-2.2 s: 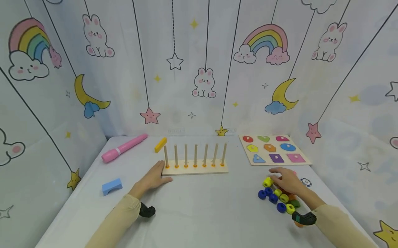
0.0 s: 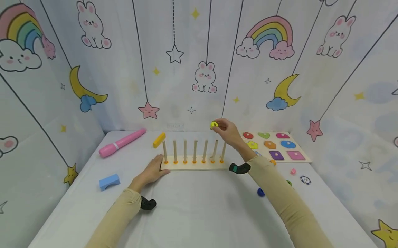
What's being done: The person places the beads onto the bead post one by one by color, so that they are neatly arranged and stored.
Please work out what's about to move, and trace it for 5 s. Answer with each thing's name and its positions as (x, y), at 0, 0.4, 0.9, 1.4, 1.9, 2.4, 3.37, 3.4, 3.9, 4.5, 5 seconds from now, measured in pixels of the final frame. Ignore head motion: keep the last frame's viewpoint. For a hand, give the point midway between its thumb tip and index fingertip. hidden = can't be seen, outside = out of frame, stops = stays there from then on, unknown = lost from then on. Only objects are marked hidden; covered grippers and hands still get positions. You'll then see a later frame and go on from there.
yellow bead: (214, 125) (181, 131) (164, 139) (164, 142) (167, 160) stops
yellow bead: (265, 180) (265, 180) (265, 180) (265, 180) (265, 180) (265, 180) (265, 180) (265, 180) (264, 180) (256, 157) (232, 132)
right hand: (214, 125) (181, 132) (164, 140) (163, 140) (190, 129) (242, 140) (267, 170) (266, 171) (263, 179) (256, 156) (231, 132)

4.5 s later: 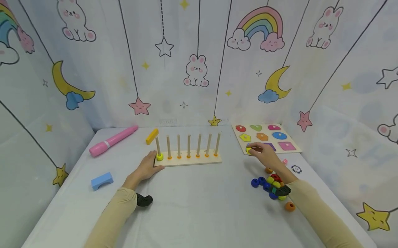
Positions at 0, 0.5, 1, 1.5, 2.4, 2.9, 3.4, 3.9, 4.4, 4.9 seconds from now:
yellow bead: (249, 150) (225, 126) (193, 122) (170, 130) (160, 154) stops
right hand: (249, 149) (224, 126) (191, 121) (168, 129) (157, 133) (189, 121) (231, 124) (261, 141) (276, 161) (272, 176)

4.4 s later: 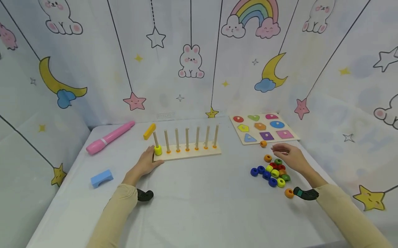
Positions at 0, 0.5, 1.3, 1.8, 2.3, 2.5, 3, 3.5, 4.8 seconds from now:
yellow bead: (269, 169) (269, 169) (260, 153) (235, 128) (207, 117) (193, 117) (162, 124) (152, 129) (157, 145)
right hand: (274, 151) (270, 166) (261, 152) (236, 128) (208, 117) (194, 118) (162, 124) (151, 129) (195, 112)

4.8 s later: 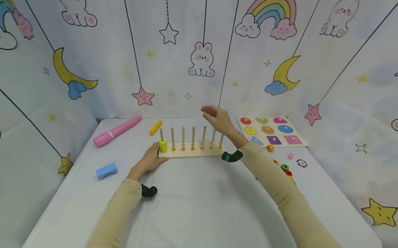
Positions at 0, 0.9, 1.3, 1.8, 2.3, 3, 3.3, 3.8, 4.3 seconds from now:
yellow bead: (282, 180) (282, 180) (282, 180) (282, 180) (282, 179) (274, 161) (258, 146) (231, 121) (191, 117)
right hand: (204, 112) (262, 126) (276, 142) (282, 167) (285, 178) (275, 160) (260, 146) (230, 121) (191, 117)

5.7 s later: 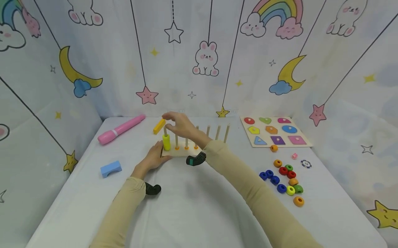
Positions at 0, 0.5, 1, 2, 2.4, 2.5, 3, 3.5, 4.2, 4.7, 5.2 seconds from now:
yellow bead: (290, 190) (290, 190) (290, 190) (290, 190) (290, 190) (290, 190) (290, 190) (290, 190) (292, 185) (279, 162) (245, 133)
right hand: (165, 121) (186, 116) (224, 114) (280, 146) (293, 160) (295, 163) (294, 182) (293, 188) (294, 182) (281, 160) (246, 132)

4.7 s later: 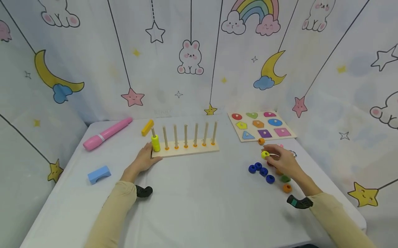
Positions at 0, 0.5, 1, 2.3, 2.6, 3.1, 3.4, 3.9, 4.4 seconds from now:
yellow bead: (265, 154) (231, 129) (196, 117) (154, 134) stops
right hand: (266, 153) (232, 128) (197, 115) (150, 124) (155, 120) (193, 106) (220, 105) (248, 123) (264, 137)

